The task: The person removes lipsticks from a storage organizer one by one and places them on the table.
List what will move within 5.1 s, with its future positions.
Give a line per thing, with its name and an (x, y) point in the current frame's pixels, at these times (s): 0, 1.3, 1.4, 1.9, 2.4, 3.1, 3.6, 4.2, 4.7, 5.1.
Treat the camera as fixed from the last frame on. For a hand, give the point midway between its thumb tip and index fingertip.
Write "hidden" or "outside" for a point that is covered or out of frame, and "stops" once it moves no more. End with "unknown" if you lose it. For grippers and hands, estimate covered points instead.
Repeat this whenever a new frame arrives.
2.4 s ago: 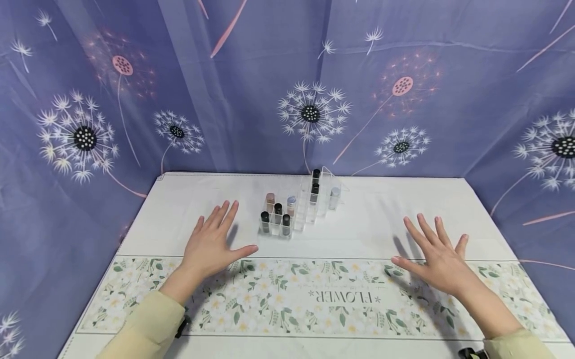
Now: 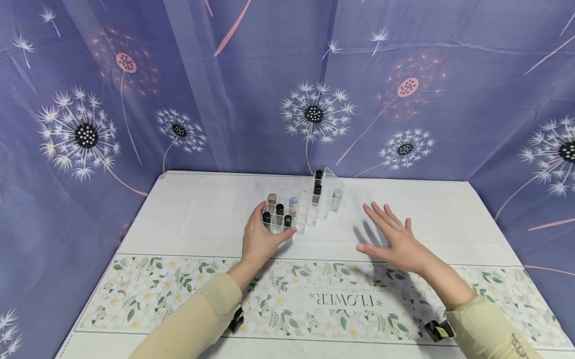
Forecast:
clear plastic lipstick organizer: (301, 208) (302, 208) (302, 208) (306, 208) (311, 212) (317, 217) stops
black lipstick: (267, 220) (267, 217) (267, 217) (267, 214) (268, 212) (272, 212) stops
rose-gold lipstick: (272, 202) (272, 200) (272, 200) (274, 198) (279, 198) (286, 197) stops

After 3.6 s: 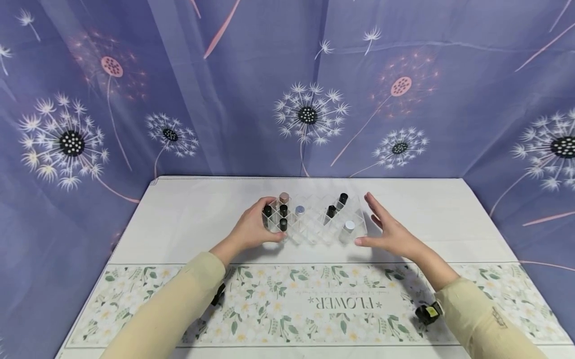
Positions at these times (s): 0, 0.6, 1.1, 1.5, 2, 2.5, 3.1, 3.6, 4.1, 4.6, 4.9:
left hand: (284, 217) (283, 216) (279, 214) (273, 210) (271, 204) (264, 201) (268, 204) (271, 207) stops

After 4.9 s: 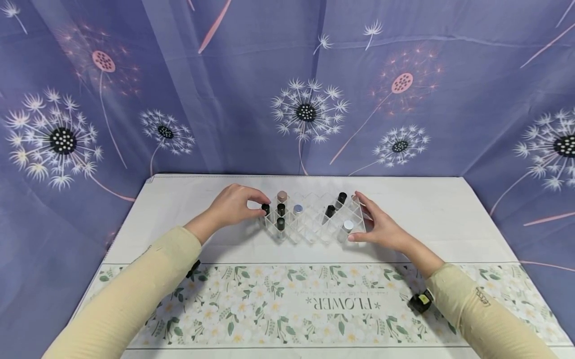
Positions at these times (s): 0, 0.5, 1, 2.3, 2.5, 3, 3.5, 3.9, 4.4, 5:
black lipstick: (266, 211) (264, 206) (258, 202) (228, 244) (227, 247) (225, 251) stops

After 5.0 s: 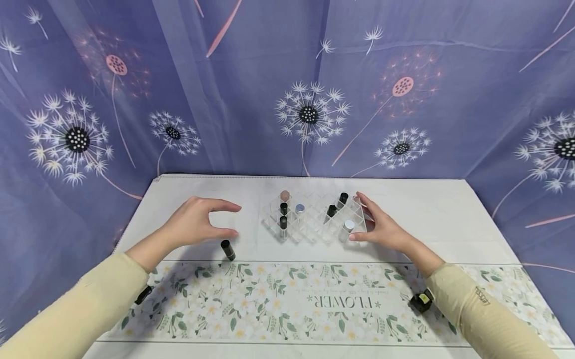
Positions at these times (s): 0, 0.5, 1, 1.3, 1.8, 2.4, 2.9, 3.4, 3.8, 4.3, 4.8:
left hand: (241, 222) (258, 206) (266, 195) (272, 191) (281, 188) (284, 190) (287, 191) stops

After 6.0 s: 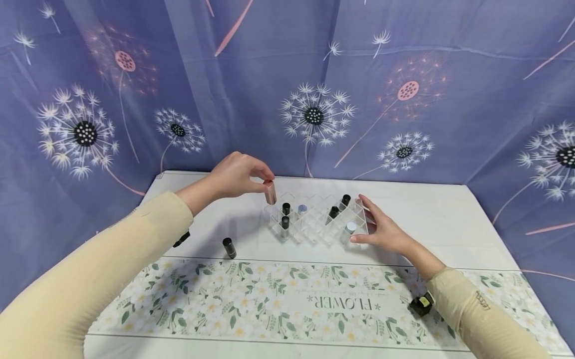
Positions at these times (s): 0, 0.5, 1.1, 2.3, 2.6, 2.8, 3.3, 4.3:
rose-gold lipstick: (270, 192) (261, 211) (255, 230) (252, 247) stops
left hand: (274, 185) (265, 205) (258, 225) (257, 242) (256, 245) (256, 246) (256, 246) (280, 205)

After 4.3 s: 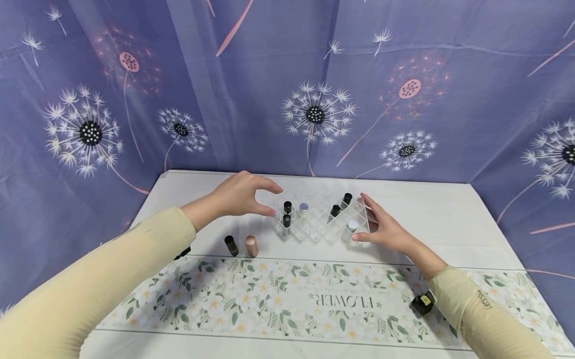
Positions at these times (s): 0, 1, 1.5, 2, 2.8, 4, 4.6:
black lipstick: (287, 207) (287, 207) (287, 207) (287, 207) (288, 207) (281, 198) (273, 212)

